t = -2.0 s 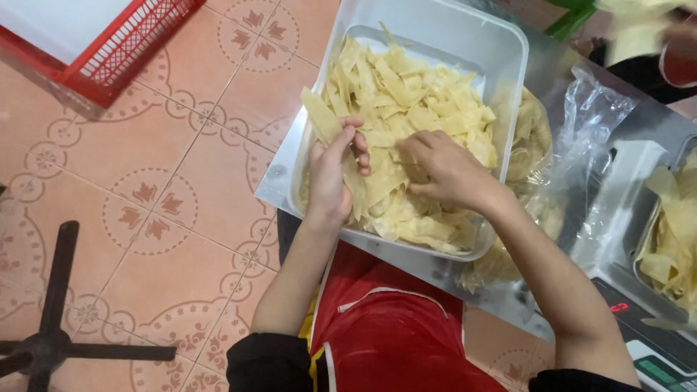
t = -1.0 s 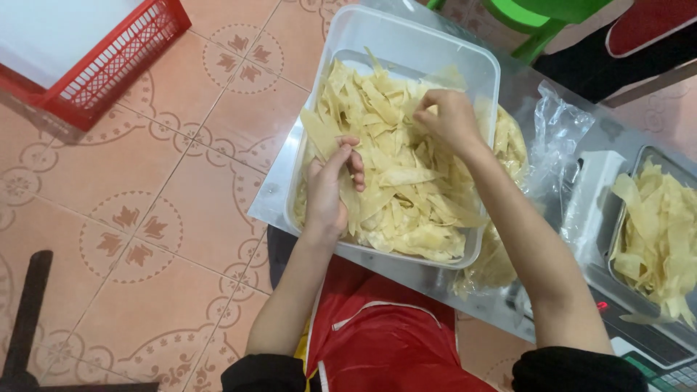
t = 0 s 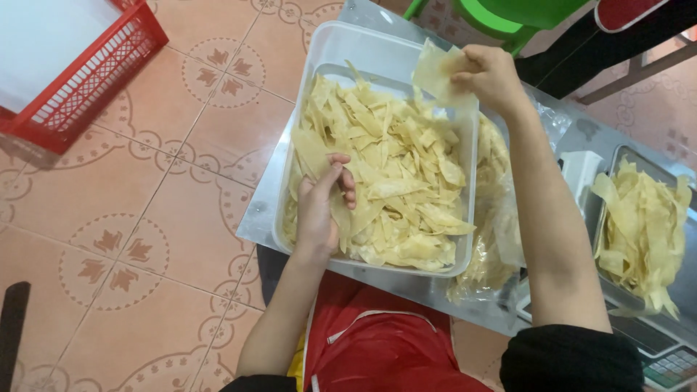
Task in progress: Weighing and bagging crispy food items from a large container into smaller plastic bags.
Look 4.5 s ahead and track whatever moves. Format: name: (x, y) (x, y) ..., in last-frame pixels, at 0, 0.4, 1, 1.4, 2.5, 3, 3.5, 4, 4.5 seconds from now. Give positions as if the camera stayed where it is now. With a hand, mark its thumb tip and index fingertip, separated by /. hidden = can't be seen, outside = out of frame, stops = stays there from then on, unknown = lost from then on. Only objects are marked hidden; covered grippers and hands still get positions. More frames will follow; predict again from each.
flat square pale yellow food piece: (441, 74) (513, 98) (501, 111) stops
handful of yellow food strips: (325, 180) (327, 179) (326, 178) (326, 175) (401, 139) (394, 139) (373, 160) (323, 149) (378, 174)
left hand: (337, 165)/(345, 161) (338, 164)/(346, 161) (339, 166)/(346, 161) (341, 166)/(349, 162) (396, 132)/(398, 129) (386, 134)/(393, 120) (367, 122)/(372, 113) (334, 121)/(345, 111) (387, 138)/(388, 145)
right hand: (454, 77)/(457, 68) (533, 89)/(534, 81) (380, 87)/(380, 81) (398, 141)/(413, 93) (401, 144)/(400, 123) (393, 137)/(391, 107) (390, 177)/(393, 114) (410, 192)/(397, 179) (447, 130)/(442, 116)

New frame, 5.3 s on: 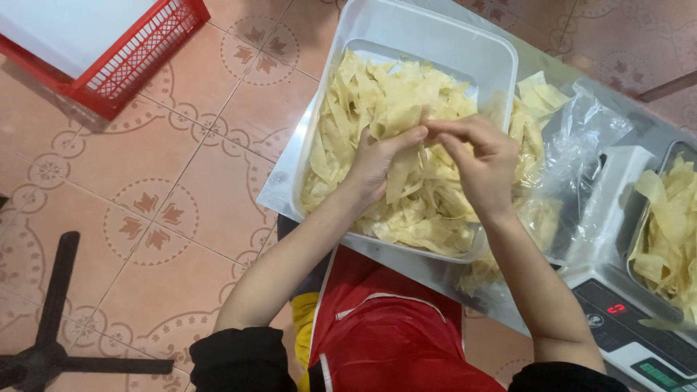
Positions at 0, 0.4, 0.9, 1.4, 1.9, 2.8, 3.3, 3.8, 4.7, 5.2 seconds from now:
handful of yellow food strips: (405, 147) (409, 149) (433, 130) outside outside outside stops
handful of yellow food strips: hidden hidden hidden hidden hidden hidden (409, 149) (370, 99) (400, 122) (408, 116)
left hand: (423, 132)/(427, 120) (433, 147)/(431, 144) (418, 86)/(442, 100) (420, 152)/(418, 128) (407, 179)/(407, 139) (407, 180)/(400, 138) (388, 153)/(394, 145) (375, 99)/(376, 87) (375, 91)/(398, 93) (371, 86)/(400, 84)
right hand: (443, 132)/(438, 125) (435, 129)/(450, 80) (417, 134)/(410, 127) (689, 195)/(675, 179) outside outside (427, 170)/(426, 155) (427, 176)/(435, 175) (407, 106)/(395, 114) (391, 138)/(401, 132)

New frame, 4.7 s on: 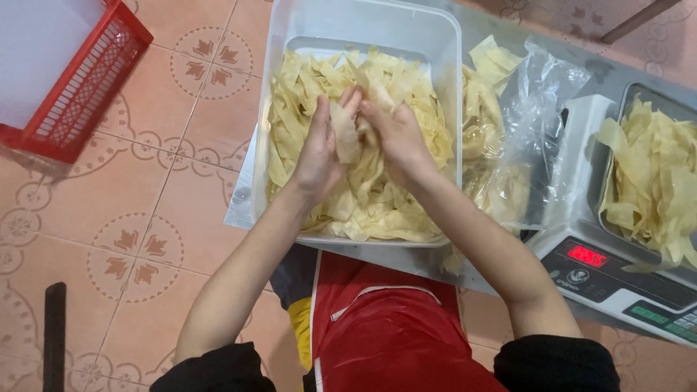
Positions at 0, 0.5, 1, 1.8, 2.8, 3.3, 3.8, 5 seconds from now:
handful of yellow food strips: (357, 122) (363, 115) (437, 109) outside hidden hidden hidden hidden
left hand: (319, 98)/(351, 91) (317, 92)/(352, 82) (378, 207)/(383, 144) (356, 215)/(378, 180) (367, 240)/(386, 175) (359, 231)/(373, 184) (351, 202)/(365, 166) (352, 210)/(362, 166)
right hand: (362, 104)/(352, 113) (349, 141)/(359, 132) (426, 91)/(418, 90) outside unknown

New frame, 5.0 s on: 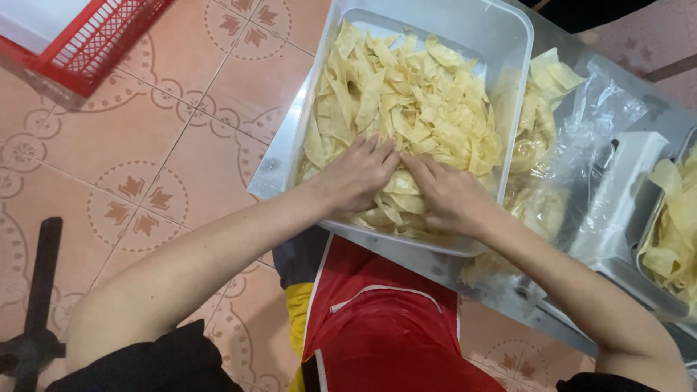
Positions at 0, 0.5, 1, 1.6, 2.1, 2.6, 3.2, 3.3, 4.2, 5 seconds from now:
large clear plastic tub of yellow strips: (411, 120) (411, 120) (411, 120) (392, 117) (373, 131) (366, 141) stops
large bunch of long yellow food strips: (399, 187) (473, 118) (418, 76) (412, 96) stops
small thin translucent food slice: hidden hidden hidden hidden hidden hidden (497, 196) (497, 195) (498, 194) (505, 172)
left hand: (375, 192)/(394, 149) (409, 119)/(419, 95) (393, 91)/(400, 57) (388, 101)/(391, 47) (368, 124)/(367, 71) (370, 125)/(366, 70) (371, 124)/(368, 71) (373, 123)/(372, 70) (372, 104)/(341, 90) (364, 106)/(351, 73)
right hand: (419, 210)/(404, 148) (506, 143)/(478, 88) (453, 84)/(448, 59) (493, 209)/(496, 186) (476, 201)/(494, 189) (511, 202)/(517, 195) (486, 210)/(482, 201) (491, 210)/(488, 198) (496, 207)/(497, 204) (523, 167)/(519, 155)

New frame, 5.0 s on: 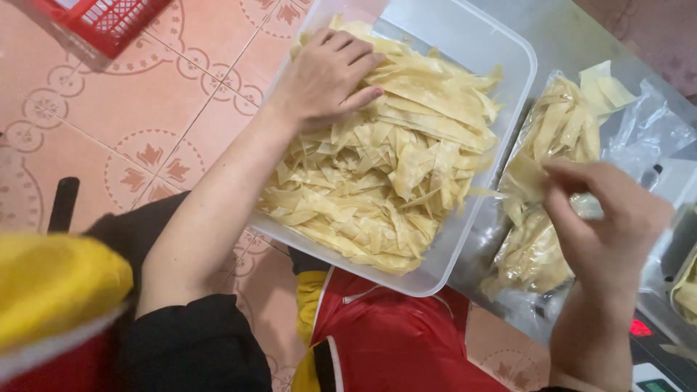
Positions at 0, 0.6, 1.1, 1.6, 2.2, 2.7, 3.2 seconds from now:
large bunch of long yellow food strips: (423, 96) (404, 84) (477, 55) (496, 18) (470, 28) (500, 31) (454, 23)
left hand: (384, 90)/(374, 54) (385, 82)/(368, 43) (385, 77)/(367, 27) (448, 69)/outside (442, 56)/outside (440, 138)/(431, 61) (353, 92)/(358, 81)
right hand: (549, 170)/(546, 157) (401, 116)/(413, 82) (478, 55)/(479, 28) (502, 21)/outside (424, 51)/outside (470, 18)/(469, 11) (434, 25)/(450, 9)

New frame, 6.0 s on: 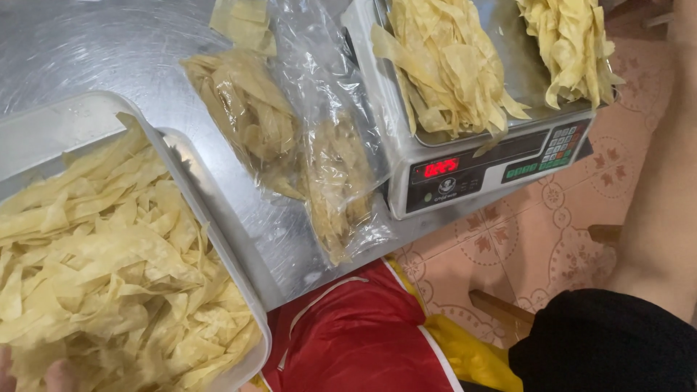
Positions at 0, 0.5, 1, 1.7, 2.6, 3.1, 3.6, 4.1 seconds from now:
small clump of yellow food strips: hidden hidden hidden (119, 295) (437, 112) (560, 42) hidden hidden
single yellow food strip: hidden hidden hidden hidden hidden (101, 293) (68, 277) (155, 324)

